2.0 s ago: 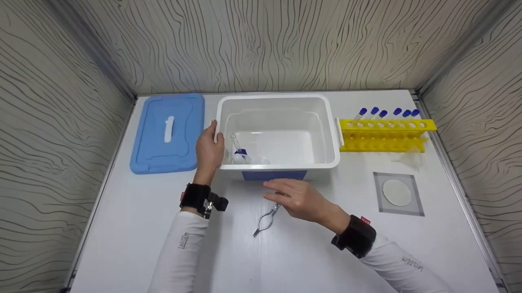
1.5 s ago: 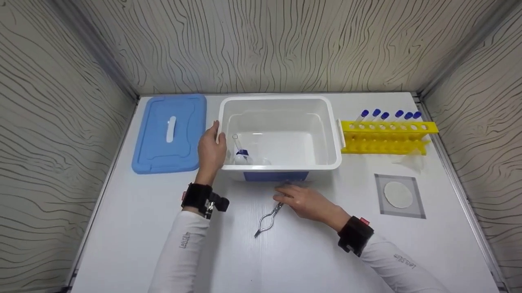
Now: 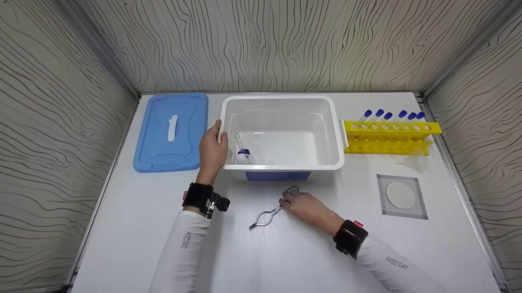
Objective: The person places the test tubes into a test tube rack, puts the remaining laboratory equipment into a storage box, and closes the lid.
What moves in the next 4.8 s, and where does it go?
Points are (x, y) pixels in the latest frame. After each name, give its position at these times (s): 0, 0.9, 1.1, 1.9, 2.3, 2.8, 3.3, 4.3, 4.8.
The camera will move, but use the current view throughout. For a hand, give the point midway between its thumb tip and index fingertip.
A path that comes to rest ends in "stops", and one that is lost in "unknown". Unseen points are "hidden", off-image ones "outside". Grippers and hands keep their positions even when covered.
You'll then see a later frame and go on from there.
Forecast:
metal crucible tongs: (277, 210) (279, 209) (279, 206) (286, 163) (293, 128) (292, 128) (302, 136) (298, 145) (287, 151)
right hand: (292, 209) (296, 212) (297, 211) (304, 175) (313, 143) (313, 140) (321, 143) (319, 154) (312, 150)

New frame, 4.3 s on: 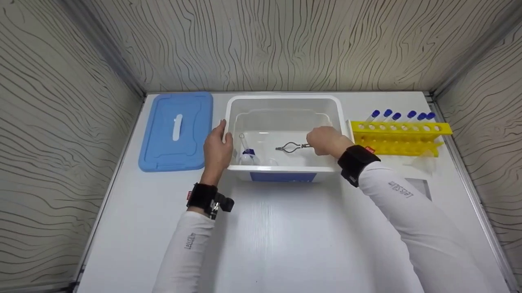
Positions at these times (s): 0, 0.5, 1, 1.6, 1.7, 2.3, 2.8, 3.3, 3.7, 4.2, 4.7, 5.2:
metal crucible tongs: (303, 146) (292, 152) stops
right hand: (325, 155) (317, 151) (313, 139) (349, 126) (361, 125) (406, 135) (429, 151) (440, 160) (438, 163) (437, 165) stops

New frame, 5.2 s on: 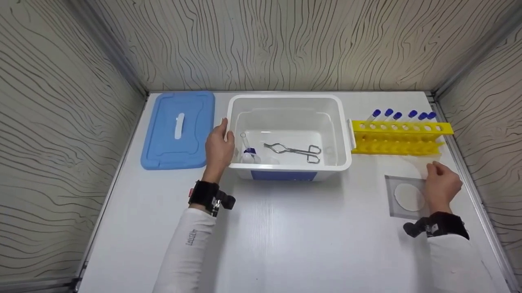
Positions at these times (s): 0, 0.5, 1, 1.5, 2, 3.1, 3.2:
clear plastic funnel: (427, 161) (445, 144) (450, 122) (417, 100) (366, 98) (325, 123) (323, 123)
right hand: (438, 169) (452, 155) (452, 136) (422, 119) (377, 116) (332, 130) (330, 132)

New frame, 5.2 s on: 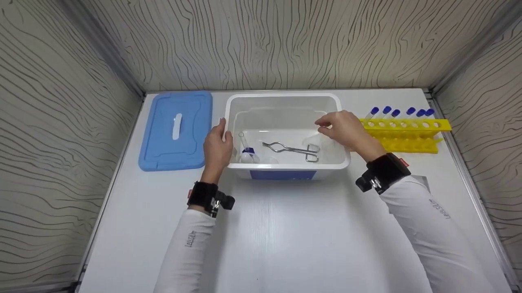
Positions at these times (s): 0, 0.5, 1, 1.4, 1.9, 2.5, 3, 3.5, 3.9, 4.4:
wire gauze square with white center: (421, 183) (421, 183) (421, 183) (421, 183) (421, 183) (421, 183) (421, 183) (412, 198) (412, 200) (406, 196)
right hand: (323, 134) (346, 125) (385, 120) (414, 130) (426, 149) (426, 166) (423, 178) (420, 188) (417, 195) (415, 196)

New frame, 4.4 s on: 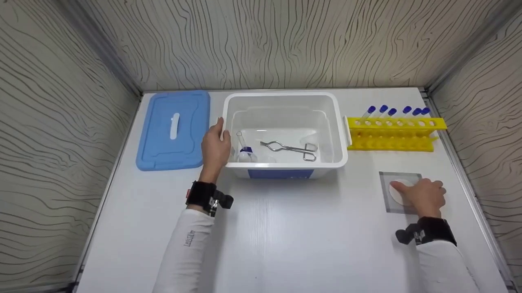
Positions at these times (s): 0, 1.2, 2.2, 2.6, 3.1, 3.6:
wire gauze square with white center: (403, 192) (394, 182) (388, 160) (382, 142) (369, 120) (342, 114)
right hand: (412, 194) (409, 170) (414, 147) (414, 132) (399, 115) (364, 107)

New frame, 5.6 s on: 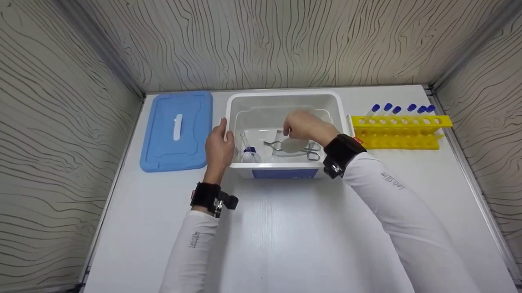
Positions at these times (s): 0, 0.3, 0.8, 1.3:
wire gauze square with white center: (294, 144) (288, 146) (282, 144) (280, 146)
right hand: (296, 143) (292, 144) (290, 139) (303, 134)

